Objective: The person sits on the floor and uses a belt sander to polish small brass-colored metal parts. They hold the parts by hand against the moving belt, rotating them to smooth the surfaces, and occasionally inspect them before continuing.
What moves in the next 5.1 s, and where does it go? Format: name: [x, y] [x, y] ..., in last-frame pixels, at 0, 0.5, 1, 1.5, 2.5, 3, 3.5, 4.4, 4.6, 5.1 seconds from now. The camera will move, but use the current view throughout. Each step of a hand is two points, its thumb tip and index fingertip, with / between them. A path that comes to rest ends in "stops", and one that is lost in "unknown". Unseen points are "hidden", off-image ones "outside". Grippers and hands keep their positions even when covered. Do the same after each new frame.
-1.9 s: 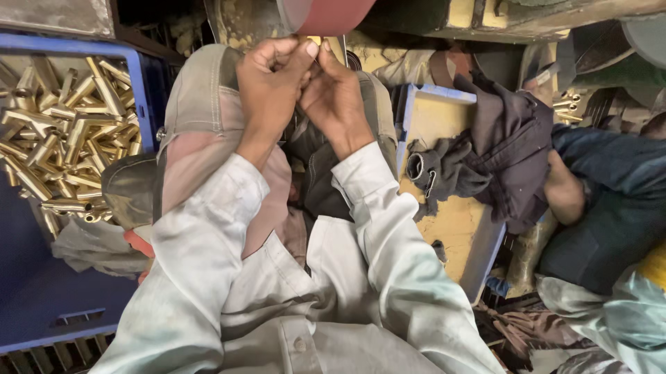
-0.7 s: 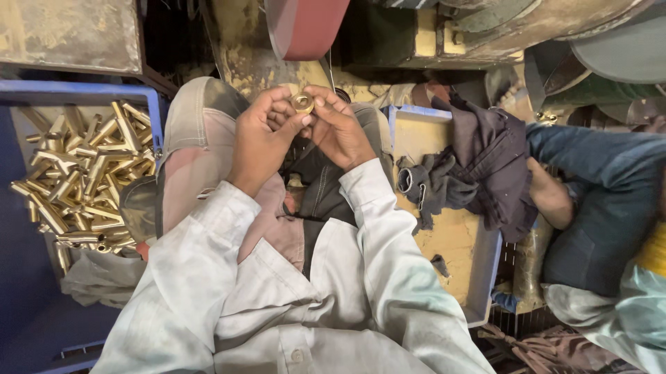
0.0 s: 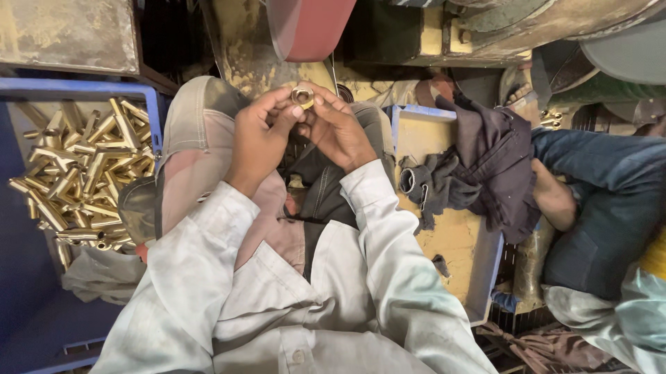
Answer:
small brass hexagonal tube: [303, 98] [296, 76] [296, 68] [298, 81] [304, 90] [298, 79] [297, 74] [263, 190] [158, 163] [14, 83]
left hand: [297, 110]/[294, 87] [296, 83]/[297, 77] [293, 71]/[291, 76] [301, 89]/[291, 85] [305, 103]/[304, 85] [298, 83]/[297, 82] [296, 79]/[294, 72] [264, 206]/[244, 180] [175, 168]/[164, 155] [16, 85]/[29, 99]
right hand: [319, 100]/[302, 84] [314, 79]/[297, 75] [311, 70]/[294, 70] [313, 86]/[292, 83] [319, 97]/[304, 76] [311, 83]/[289, 80] [307, 74]/[288, 71] [282, 194]/[258, 173] [277, 182]/[261, 167] [293, 160]/[281, 156]

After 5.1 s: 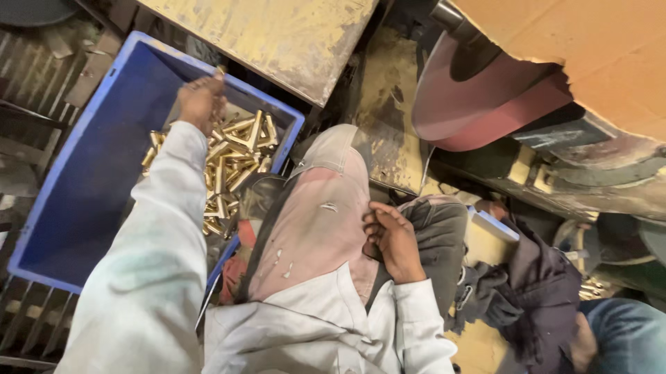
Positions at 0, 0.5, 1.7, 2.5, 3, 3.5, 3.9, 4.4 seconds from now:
left hand: [220, 78]/[219, 89] [238, 186]/[240, 182] [392, 206]/[390, 215] [393, 212]/[393, 219] [398, 202]/[398, 206] [388, 204]/[388, 209] stops
right hand: [381, 215]/[371, 208] [377, 216]/[368, 210] [388, 214]/[382, 217] [398, 215]/[391, 227] [398, 207]/[395, 218] [393, 210]/[391, 218] [398, 207]/[399, 221] [395, 206]/[397, 219]

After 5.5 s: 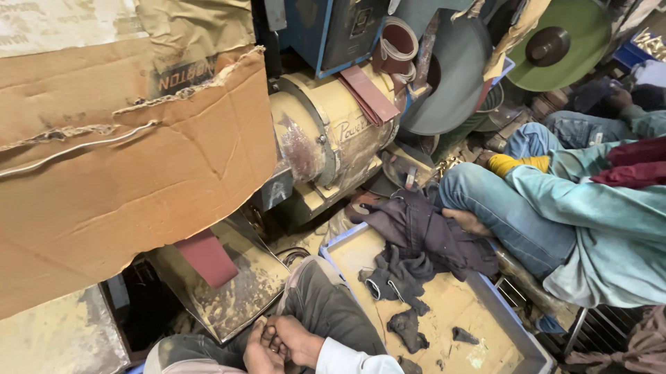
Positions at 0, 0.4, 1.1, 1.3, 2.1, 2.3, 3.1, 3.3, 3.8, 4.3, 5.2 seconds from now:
folded red sanding belt: [368, 95] [368, 95] [368, 95] [368, 95] [368, 95] [368, 95] [368, 95] [368, 95] [368, 98] [380, 145] [297, 351]
left hand: [260, 323]/[264, 321] [259, 321]/[265, 323] [255, 304]/[270, 311] [264, 295]/[280, 302] [268, 292]/[287, 297] [262, 299]/[280, 302] [253, 314]/[257, 314] [252, 312]/[257, 313] [253, 313]/[257, 311] [260, 315]/[264, 313] [287, 337]/[265, 313]
right hand: [266, 324]/[273, 331] [267, 323]/[271, 331] [261, 322]/[264, 331] [263, 320]/[261, 328] [257, 328]/[256, 337] [260, 327]/[259, 336] [357, 212]/[358, 207] [391, 134]/[392, 138] [389, 113]/[384, 115] [405, 184]/[395, 180] [289, 320]/[279, 312]

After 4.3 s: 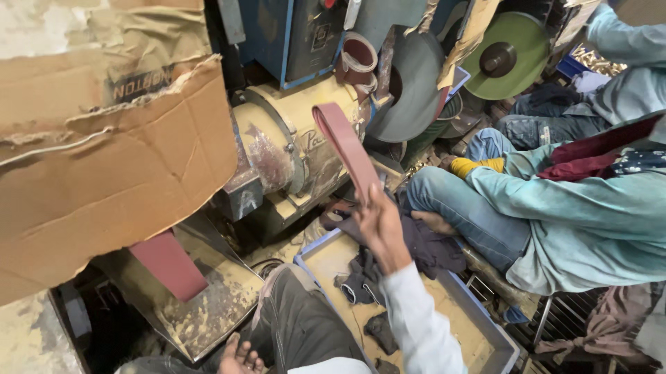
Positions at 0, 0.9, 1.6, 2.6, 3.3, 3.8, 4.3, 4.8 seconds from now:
folded red sanding belt: [350, 154] [264, 370] [234, 328] [228, 325] [229, 330] [225, 323] [228, 324] [233, 322]
left hand: [234, 331]/[237, 329] [262, 349]/[239, 327] [239, 337]/[247, 326] [240, 337]/[247, 327] [239, 336]/[248, 328] [241, 338]/[249, 329] [237, 334]/[248, 329] [234, 333]/[243, 327]
right hand: [373, 189]/[364, 186] [263, 331]/[253, 324] [223, 307]/[219, 290] [217, 305]/[213, 285] [220, 306]/[214, 281] [223, 307]/[215, 282] [225, 308]/[215, 280] [220, 299]/[214, 274]

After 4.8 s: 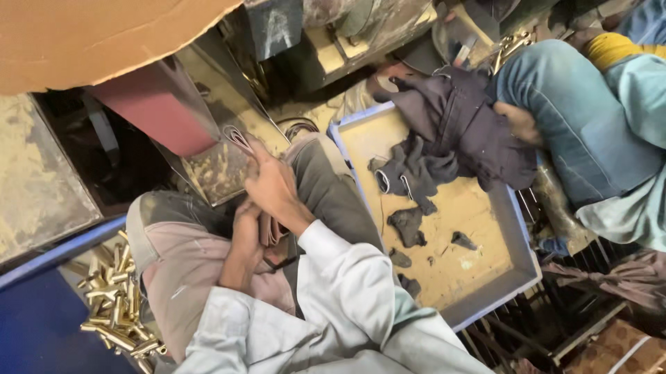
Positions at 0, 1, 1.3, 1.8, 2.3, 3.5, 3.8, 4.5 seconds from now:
right hand: [247, 157]/[244, 126] [247, 163]/[242, 141] [251, 161]/[248, 128] [249, 166]/[244, 132] [252, 172]/[247, 132] [255, 169]/[249, 139] [255, 168]/[249, 138] [251, 173]/[245, 143]

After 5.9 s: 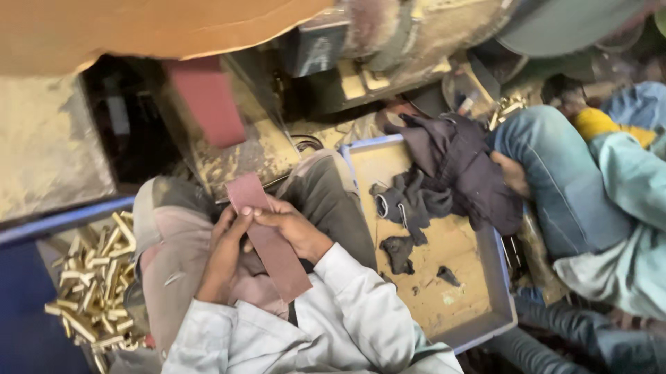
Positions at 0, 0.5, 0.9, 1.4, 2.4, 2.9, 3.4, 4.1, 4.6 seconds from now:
folded red sanding belt: [267, 238] [247, 236] [228, 218] [226, 199] [230, 197] [228, 197] [227, 198] [219, 201] [221, 189]
left hand: [248, 211]/[254, 203] [225, 215]/[229, 207] [210, 205]/[198, 185] [221, 195]/[188, 166] [224, 194]/[191, 161] [222, 193]/[192, 158] [221, 195]/[197, 163] [210, 191]/[187, 167] [217, 181]/[190, 160]
right hand: [258, 209]/[245, 197] [238, 213]/[229, 214] [225, 189]/[217, 196] [227, 169]/[223, 186] [231, 168]/[226, 184] [225, 165]/[219, 182] [228, 172]/[221, 186] [224, 187]/[212, 192] [226, 177]/[221, 194]

